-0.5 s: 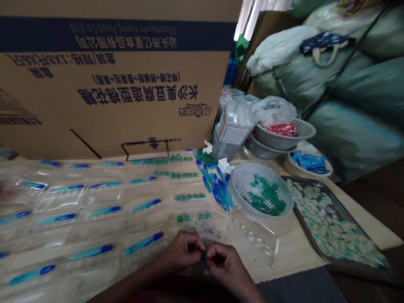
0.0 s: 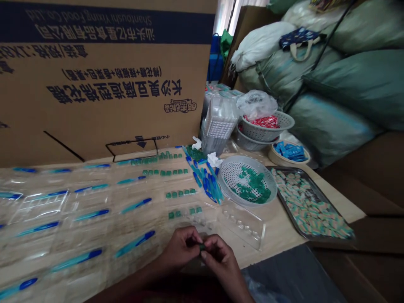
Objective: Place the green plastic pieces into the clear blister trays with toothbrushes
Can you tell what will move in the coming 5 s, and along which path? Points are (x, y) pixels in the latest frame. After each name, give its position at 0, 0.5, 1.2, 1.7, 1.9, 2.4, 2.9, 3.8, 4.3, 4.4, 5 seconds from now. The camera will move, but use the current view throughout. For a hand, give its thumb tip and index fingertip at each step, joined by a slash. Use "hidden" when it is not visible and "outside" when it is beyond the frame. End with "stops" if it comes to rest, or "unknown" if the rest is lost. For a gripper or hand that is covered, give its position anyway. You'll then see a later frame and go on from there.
small green plastic piece: (202, 248) (209, 224) stops
small green plastic piece: hidden hidden hidden (227, 197) (210, 227) (202, 250) (198, 249) (204, 223) stops
small green plastic piece: hidden hidden hidden hidden hidden hidden hidden hidden (207, 214) (202, 220) (199, 221)
clear blister tray: (201, 229) (199, 215) (202, 220) (204, 229) (204, 229) (204, 229) (199, 236) (199, 217) (200, 229) (200, 229) (189, 224)
left hand: (200, 249)/(200, 248) (194, 234)/(199, 236) (195, 231)/(198, 236) (208, 216)/(210, 209) (209, 232)/(207, 226) (203, 263)/(196, 257) (199, 239)/(193, 252) (183, 218)/(183, 205) (200, 219)/(199, 213) (201, 219)/(199, 215) (173, 218)/(177, 216)
right hand: (202, 252)/(206, 250) (214, 230)/(211, 234) (225, 178)/(222, 178) (229, 196)/(229, 196) (213, 229)/(213, 230) (202, 257)/(203, 259) (200, 256)/(197, 252) (234, 187)/(227, 184) (213, 212)/(209, 211) (206, 220)/(202, 220) (204, 225)/(202, 227)

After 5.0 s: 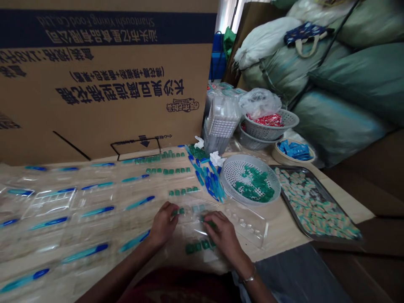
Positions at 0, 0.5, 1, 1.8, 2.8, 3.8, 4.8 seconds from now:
small green plastic piece: hidden hidden hidden (214, 206) (192, 217) (187, 214) (193, 208)
clear blister tray: (191, 221) (199, 216) (204, 216) (202, 225) (202, 225) (190, 211) (204, 212)
left hand: (176, 215)/(180, 213) (179, 212)/(183, 211) (197, 219)/(201, 222) (214, 211)/(212, 208) (194, 218)/(191, 217) (174, 215)/(180, 210) (189, 201)/(189, 200)
right hand: (207, 222)/(204, 224) (217, 207)/(213, 204) (240, 185)/(234, 182) (219, 203)/(218, 202) (193, 219)/(194, 217) (193, 220)/(192, 223) (247, 190)/(241, 188)

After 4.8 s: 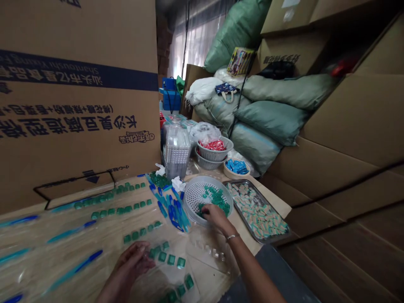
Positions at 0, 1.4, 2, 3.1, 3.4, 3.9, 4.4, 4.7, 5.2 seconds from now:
small green plastic piece: hidden (156, 258) (154, 286) (139, 288) (131, 269) hidden hidden hidden hidden
clear blister tray: (163, 256) (155, 274) hidden hidden (139, 267) (138, 270) (137, 269) (131, 274) (124, 263)
left hand: (146, 246)/(148, 244) (152, 260)/(153, 256) (152, 295)/(152, 284) (130, 301)/(131, 288) (123, 280)/(132, 268) (128, 276)/(129, 273) (127, 271)/(130, 259) (127, 279)/(131, 259) (116, 269)/(118, 261)
right hand: (208, 213)/(203, 213) (155, 259)/(155, 258) (154, 285)/(152, 288) (135, 298)/(143, 299) (135, 270)/(133, 279) (135, 271)/(133, 276) (130, 273)/(125, 273) (126, 278)/(120, 280) (129, 278)/(119, 268)

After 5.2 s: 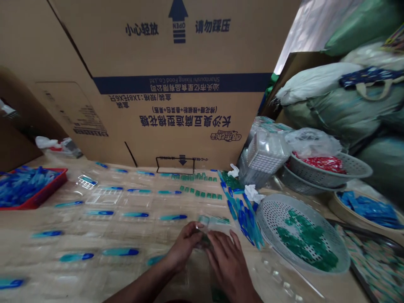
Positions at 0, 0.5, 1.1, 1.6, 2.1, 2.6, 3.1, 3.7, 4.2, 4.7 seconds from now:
clear blister tray: (206, 231) (176, 197) (176, 206) stops
clear blister tray: (280, 281) (280, 281) (290, 281) (296, 280) (293, 277) (294, 281) (294, 280) (300, 291) (300, 291) (244, 246)
left hand: (204, 232)/(202, 227) (167, 196)/(164, 197) (171, 199)/(168, 190) outside/(281, 297) outside/(276, 288) outside/(275, 289) outside/(274, 291) (240, 245)/(231, 232) (229, 238)/(225, 232) (234, 239)/(229, 233)

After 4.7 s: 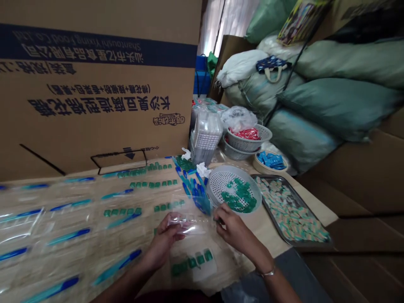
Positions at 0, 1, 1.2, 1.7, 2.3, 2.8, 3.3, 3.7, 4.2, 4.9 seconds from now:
clear blister tray: (193, 224) (190, 232) (190, 229) (188, 228) (189, 227) (179, 220) (177, 216) (176, 224) (174, 228) hidden
small green plastic piece: hidden (209, 224) (206, 223) (204, 225) (202, 230) (192, 224) (189, 216) hidden hidden hidden
small green plastic piece: hidden hidden hidden hidden hidden hidden (206, 207) (188, 221) (182, 225) (173, 241)
left hand: (182, 222)/(179, 219) (181, 228)/(183, 219) (183, 227)/(186, 218) (190, 224)/(192, 214) (195, 229)/(196, 217) (188, 224)/(187, 217) (184, 216)/(182, 209) (184, 221)/(182, 213) (182, 227)/(179, 216) (171, 252)/(171, 241)
right hand: (221, 224)/(216, 223) (208, 229)/(204, 225) (207, 226)/(202, 222) (207, 229)/(202, 224) (203, 233)/(194, 229) (223, 191)/(220, 195) (209, 206)/(207, 205) (193, 225)/(190, 229) (188, 229)/(184, 231) (180, 244)/(180, 249)

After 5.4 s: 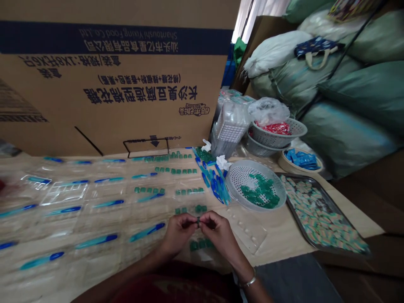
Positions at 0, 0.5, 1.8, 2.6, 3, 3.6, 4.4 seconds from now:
clear blister tray: hidden hidden (187, 206) (196, 206) (196, 205) hidden hidden
small green plastic piece: (198, 222) (200, 226) (190, 202) (200, 204) (200, 204) hidden hidden
small green plastic piece: hidden hidden hidden hidden (241, 181) (212, 202) (197, 230)
left hand: (201, 224)/(199, 224) (201, 227)/(199, 225) (180, 211)/(184, 213) (192, 208)/(193, 209) (197, 209)/(198, 211) (214, 204)/(209, 202) (194, 228)/(190, 231)
right hand: (200, 223)/(200, 223) (202, 228)/(205, 226) (194, 205)/(192, 202) (249, 181)/(244, 181) (244, 184)/(239, 181) (213, 207)/(213, 200) (197, 232)/(204, 231)

